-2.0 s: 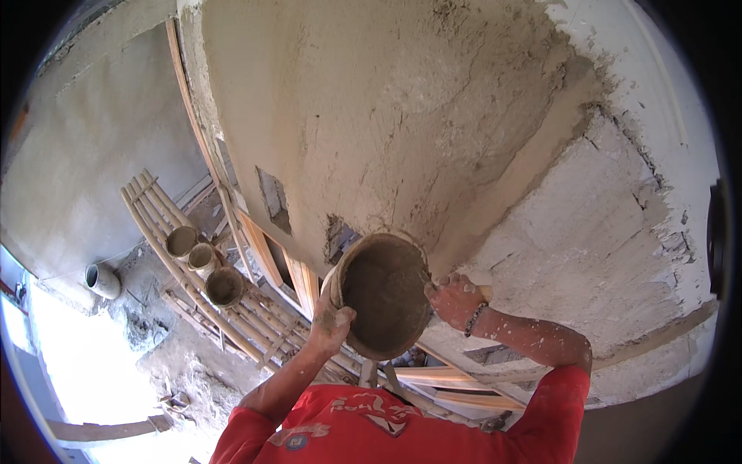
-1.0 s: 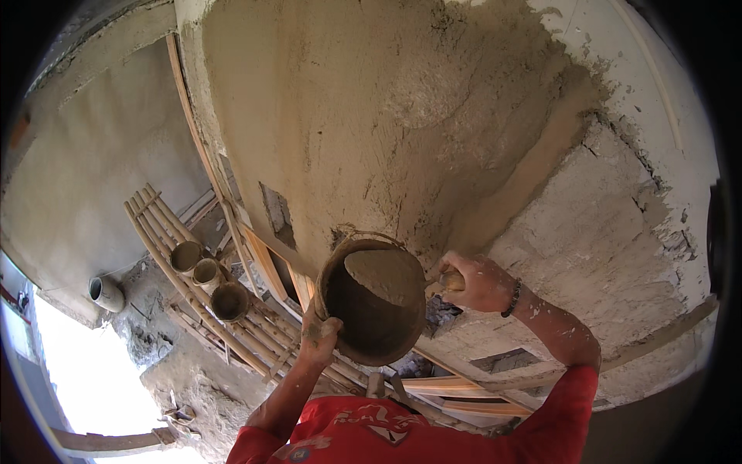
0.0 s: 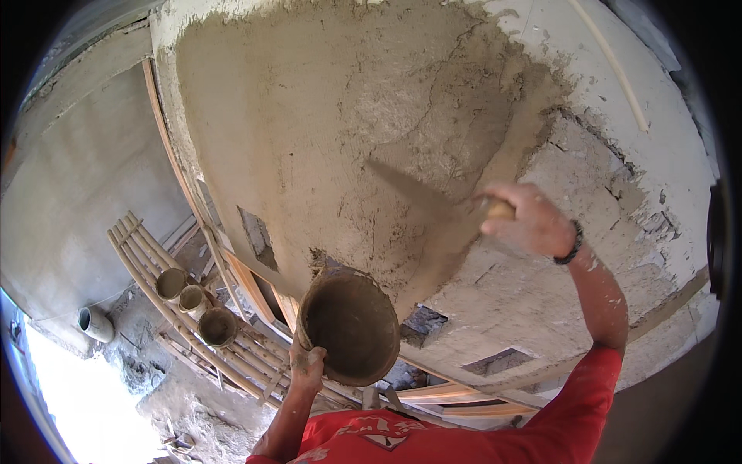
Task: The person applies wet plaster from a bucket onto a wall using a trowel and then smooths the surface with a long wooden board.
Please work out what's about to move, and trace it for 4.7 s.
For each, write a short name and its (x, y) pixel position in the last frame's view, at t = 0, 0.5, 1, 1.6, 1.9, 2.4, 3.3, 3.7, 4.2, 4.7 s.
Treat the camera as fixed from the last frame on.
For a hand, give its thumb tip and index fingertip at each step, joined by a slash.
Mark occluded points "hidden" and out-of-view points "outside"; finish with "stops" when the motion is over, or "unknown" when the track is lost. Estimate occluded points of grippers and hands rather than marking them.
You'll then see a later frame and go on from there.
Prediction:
plaster bucket: (349, 327) (362, 335) (359, 335) (314, 314) (279, 302) (216, 315) (262, 282) (256, 274) (234, 274) (227, 282)
trowel with wooden handle: (438, 202) (395, 308) (382, 350) (346, 310) (307, 293) (249, 268) (304, 300) (290, 294) (239, 223) (369, 33)
left hand: (321, 353)/(316, 323) (344, 349)/(325, 318) (342, 349)/(322, 319) (296, 338)/(281, 307) (260, 329)/(248, 302) (204, 337)/(195, 324) (247, 306)/(234, 276) (239, 299)/(231, 269) (216, 298)/(211, 271) (211, 308)/(203, 283)
right hand: (487, 225)/(481, 199) (416, 316)/(409, 307) (392, 359)/(389, 346) (374, 322)/(373, 308) (338, 305)/(338, 286) (271, 260)/(275, 251) (317, 306)/(312, 296) (315, 303)/(313, 289) (273, 222)/(273, 199) (334, 24)/(356, 12)

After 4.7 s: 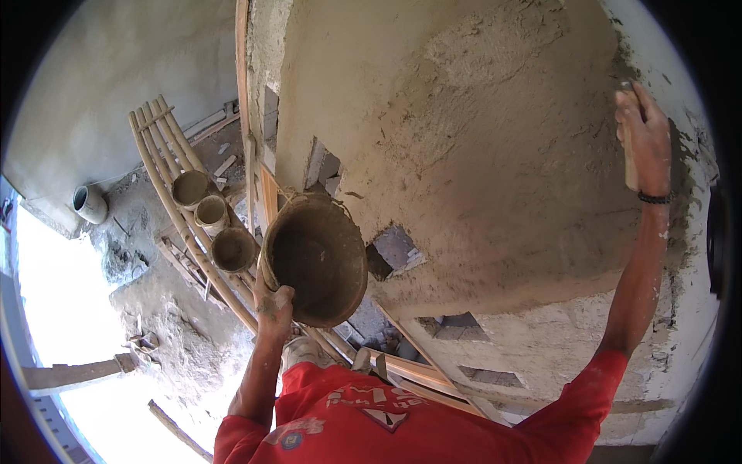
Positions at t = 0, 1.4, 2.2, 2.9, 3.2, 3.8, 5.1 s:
plaster bucket: (314, 261) (373, 295) (293, 297) (348, 319) (373, 320) (350, 311) (332, 319)
trowel with wooden handle: (628, 128) (385, 298) (359, 302) (382, 301) (400, 319) (365, 308) (363, 302)
left hand: (287, 291)/(276, 252) (351, 319)/(338, 283) (280, 330)/(266, 307) (337, 342)/(316, 313) (362, 340)/(339, 310) (333, 334)/(314, 306) (320, 340)/(302, 314)
right hand: (616, 93)/(621, 85) (410, 321)/(411, 305) (408, 314)/(396, 286) (419, 315)/(409, 300) (414, 330)/(408, 319) (398, 325)/(395, 309) (389, 317)/(379, 306)

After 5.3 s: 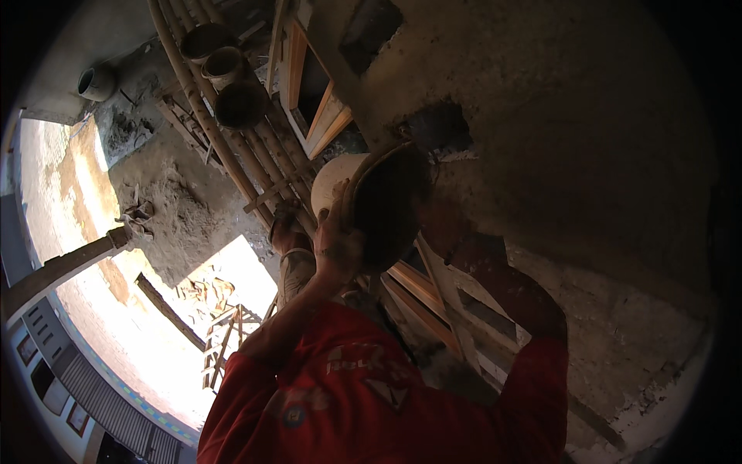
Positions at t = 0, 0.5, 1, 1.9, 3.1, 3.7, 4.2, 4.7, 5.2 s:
plaster bucket: (377, 206) (390, 201) (355, 169) (254, 187) (363, 171) (367, 192) (393, 212) (405, 229) (333, 188)
trowel with wooden handle: (408, 205) (399, 190) (389, 175) (430, 107) (387, 188) (419, 214) (459, 239) (410, 246) (358, 217)
left hand: (355, 231)/(342, 186) (366, 227)/(351, 180) (329, 204)/(311, 167) (241, 221)/(226, 197) (338, 198)/(328, 163) (344, 215)/(332, 183) (366, 234)/(356, 201) (373, 255)/(369, 231) (303, 226)/(300, 208)
right hand: (426, 213)/(422, 201) (412, 242)/(408, 231) (417, 211)/(420, 190) (460, 150)/(471, 133) (418, 218)/(417, 205) (472, 238)/(472, 216) (489, 271)/(495, 249) (432, 268)/(431, 258) (401, 266)/(398, 248)

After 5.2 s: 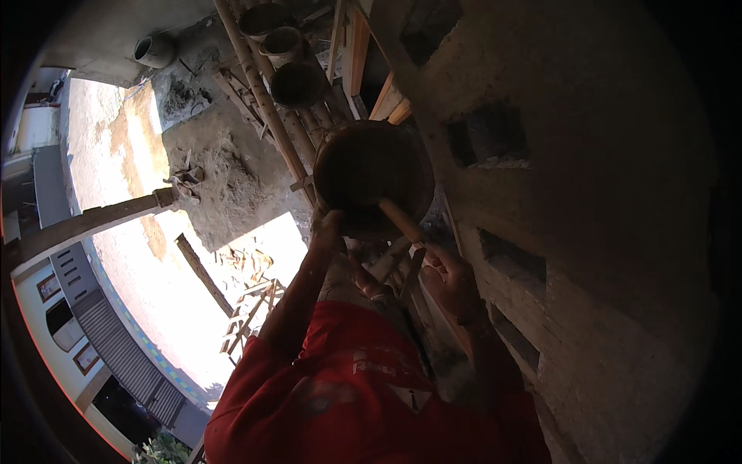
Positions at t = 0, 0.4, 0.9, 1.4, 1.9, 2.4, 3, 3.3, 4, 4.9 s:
plaster bucket: (373, 180) (349, 161) (331, 133) stops
trowel with wooden handle: (393, 212) (371, 180) (348, 143) (342, 141) stops
long wooden board: (412, 276) (412, 276) (412, 276) (412, 276) (412, 276) (412, 276) (412, 276) (412, 276) (412, 276) (404, 298)
left hand: (339, 214)/(338, 196) (334, 186)/(334, 179) (326, 160)/(326, 156) (313, 166)/(302, 168) (347, 179)/(344, 173) (329, 182)/(329, 168) (363, 176)/(366, 171) (367, 176)/(369, 172) (418, 245)/(429, 241) (409, 266)/(409, 265)
right hand: (430, 270)/(430, 251) (431, 296)/(434, 288) (423, 301)/(423, 297) (412, 295)/(413, 293) (421, 321)/(422, 316) (390, 372)/(392, 358) (371, 361)/(375, 353) (362, 358)/(367, 352) (375, 318)/(375, 320) (399, 336)/(399, 331)

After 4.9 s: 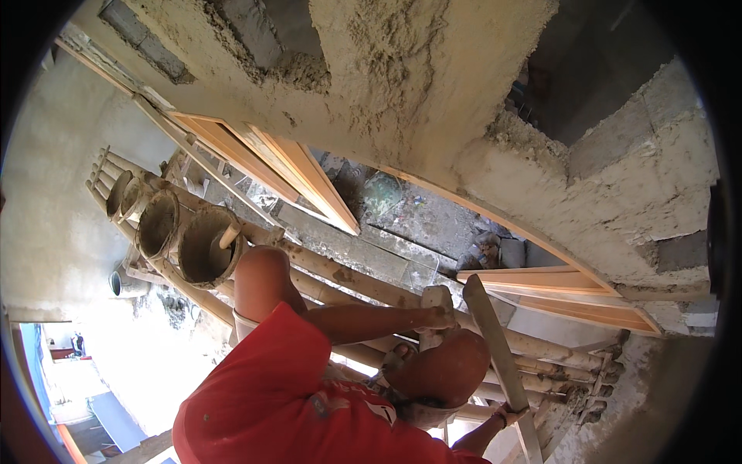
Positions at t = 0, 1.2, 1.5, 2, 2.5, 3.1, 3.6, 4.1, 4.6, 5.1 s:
long wooden board: (502, 362) (455, 284) (452, 230) (446, 206) (429, 176) (436, 170) (434, 131) (445, 120) (454, 63) (498, 29)
left hand: (465, 326)/(466, 323) (356, 227)/(357, 224) (340, 184)/(339, 183) (324, 161)/(327, 160) (274, 120)/(276, 121) (295, 122)/(290, 119) (236, 81)/(246, 82) (254, 67)/(258, 75) (196, 26)/(206, 29) outside
right hand: (531, 410)/(527, 401) (544, 339)/(540, 329) (547, 277)/(542, 267) (536, 251)/(526, 240) (520, 222)/(512, 208) (564, 241)/(559, 226) (571, 207)/(560, 189) (616, 226)/(605, 202) (640, 181)/(620, 152) (701, 224)/(690, 201)

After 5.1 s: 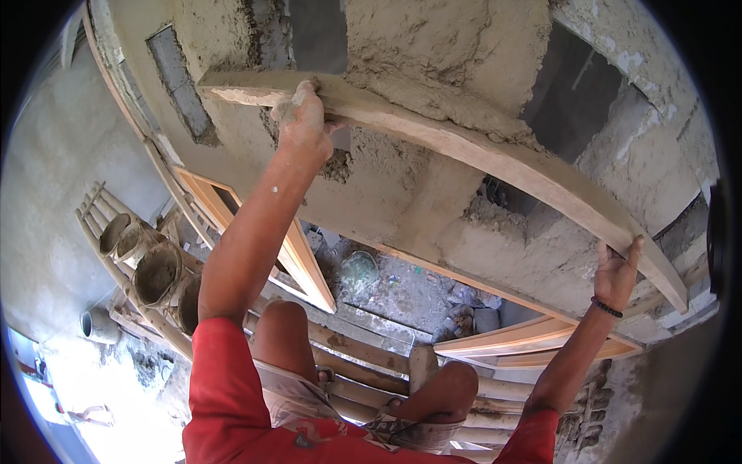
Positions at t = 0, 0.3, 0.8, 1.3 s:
long wooden board: (475, 145) (436, 196) (436, 174) (500, 87)
left hand: (304, 83)/(316, 88) (289, 131)/(299, 133) (271, 117)/(277, 116) (276, 33)/(289, 41)
right hand: (638, 240)/(628, 227) (578, 259)/(568, 246) (588, 240)/(576, 227) (671, 192)/(661, 179)

